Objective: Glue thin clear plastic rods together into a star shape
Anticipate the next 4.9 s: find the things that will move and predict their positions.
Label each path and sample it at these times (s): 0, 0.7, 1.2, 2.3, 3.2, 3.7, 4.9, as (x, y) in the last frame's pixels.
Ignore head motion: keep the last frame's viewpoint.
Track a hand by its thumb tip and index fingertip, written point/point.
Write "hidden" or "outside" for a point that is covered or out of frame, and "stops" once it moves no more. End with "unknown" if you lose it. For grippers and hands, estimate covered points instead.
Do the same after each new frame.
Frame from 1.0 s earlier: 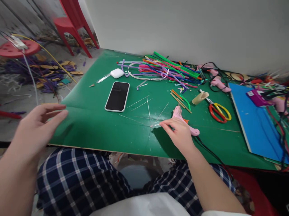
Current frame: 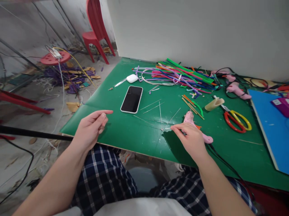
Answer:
left hand: (107, 114)/(111, 113) (115, 121)/(112, 119) (115, 125)/(111, 118) (112, 131)/(112, 126) (112, 131)/(114, 128) (114, 131)/(114, 130) (117, 128)/(115, 132)

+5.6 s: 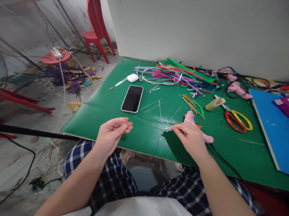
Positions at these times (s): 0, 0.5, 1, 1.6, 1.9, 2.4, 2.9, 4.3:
clear plastic rod star: (162, 129) (162, 130) (162, 130) (163, 129) (163, 129) (167, 136) (179, 127) (177, 125)
left hand: (128, 126)/(126, 120) (130, 128)/(126, 112) (133, 128)/(134, 120) (141, 124)/(139, 115) (145, 127)/(151, 123) (167, 136)/(167, 134) (177, 128)/(177, 126) (174, 125)/(176, 125)
right hand: (173, 127)/(170, 130) (173, 128)/(171, 130) (173, 127)/(171, 130) (173, 127)/(171, 129) (177, 127)/(175, 129) (184, 136)/(183, 136) (191, 133)/(190, 132) (183, 126)/(180, 127)

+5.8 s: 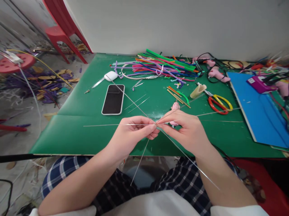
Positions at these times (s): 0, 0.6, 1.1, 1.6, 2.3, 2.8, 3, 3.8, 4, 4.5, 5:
left hand: (157, 126)/(156, 127) (157, 124)/(155, 126) (156, 123)/(157, 123) (155, 123)/(154, 122) (155, 122)/(156, 120) (153, 122)/(153, 122) (154, 123)/(154, 122) (154, 121)/(154, 122) (154, 123)/(154, 122) (154, 124)/(153, 125) (154, 123)/(153, 124)

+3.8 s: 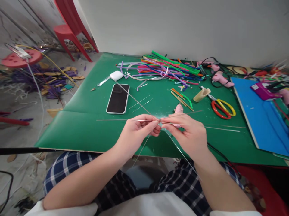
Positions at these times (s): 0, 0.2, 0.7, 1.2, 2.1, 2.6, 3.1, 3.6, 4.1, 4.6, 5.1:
clear plastic rod star: (159, 122) (160, 121) (160, 123) (161, 124) (154, 138) (152, 125) (152, 130) (156, 134) (153, 125) (155, 127) (155, 130)
left hand: (160, 121)/(160, 122) (160, 123)/(160, 122) (161, 124)/(159, 125) (160, 123)/(159, 124) (149, 141)/(148, 133) (134, 122)/(139, 105) (153, 130)/(154, 110) (158, 132)/(160, 115) (151, 126)/(152, 107) (155, 128)/(152, 108) (154, 128)/(143, 117)
right hand: (164, 123)/(161, 123) (165, 122)/(163, 123) (165, 124)/(162, 125) (167, 128)/(162, 127) (177, 144)/(173, 147) (172, 130)/(168, 134) (177, 130)/(172, 125) (179, 126)/(175, 130) (166, 135)/(166, 130) (161, 129)/(159, 132) (160, 131)/(158, 136)

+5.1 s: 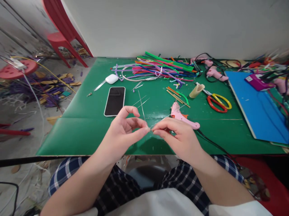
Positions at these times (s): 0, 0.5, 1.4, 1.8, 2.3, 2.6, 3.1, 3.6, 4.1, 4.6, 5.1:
clear plastic rod star: (150, 129) (150, 129) (150, 128) (148, 126) (148, 126) (151, 132) (153, 139) (151, 137) (150, 136) (152, 137) (153, 138)
left hand: (148, 127)/(138, 118) (149, 128)/(138, 120) (149, 127)/(140, 118) (148, 125)/(138, 117) (149, 126)/(140, 116) (149, 131)/(143, 122) (149, 138)/(143, 133) (148, 137)/(138, 130) (148, 135)/(136, 128) (151, 136)/(138, 129) (151, 139)/(139, 133)
right hand: (155, 130)/(153, 134) (153, 130)/(151, 134) (155, 128)/(153, 132) (156, 128)/(154, 127) (158, 129)/(153, 131) (154, 130)/(153, 136) (158, 136)/(157, 143) (157, 137)/(155, 140) (158, 138)/(155, 141) (159, 140)/(156, 142) (160, 138)/(157, 145)

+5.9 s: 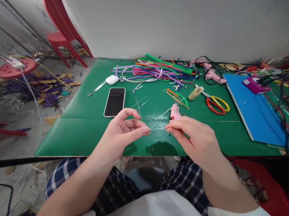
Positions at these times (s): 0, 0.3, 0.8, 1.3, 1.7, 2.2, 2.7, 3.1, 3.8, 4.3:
clear plastic rod star: (149, 129) (151, 131) (152, 133) (152, 133) (154, 135) (154, 135) (155, 137) (154, 136) (155, 137) (154, 135)
left hand: (147, 127)/(138, 118) (150, 131)/(141, 123) (152, 131)/(141, 122) (151, 133)/(143, 123) (152, 136)/(145, 127) (153, 134)/(145, 122) (153, 138)/(147, 127) (152, 137)/(147, 127) (150, 139)/(145, 134) (149, 136)/(144, 128)
right hand: (170, 128)/(166, 130) (168, 129)/(165, 133) (165, 132)/(161, 134) (161, 132)/(158, 134) (160, 135)/(158, 138) (161, 135)/(158, 138) (162, 136)/(160, 142) (160, 137)/(156, 140) (161, 137)/(159, 144) (160, 134)/(157, 139)

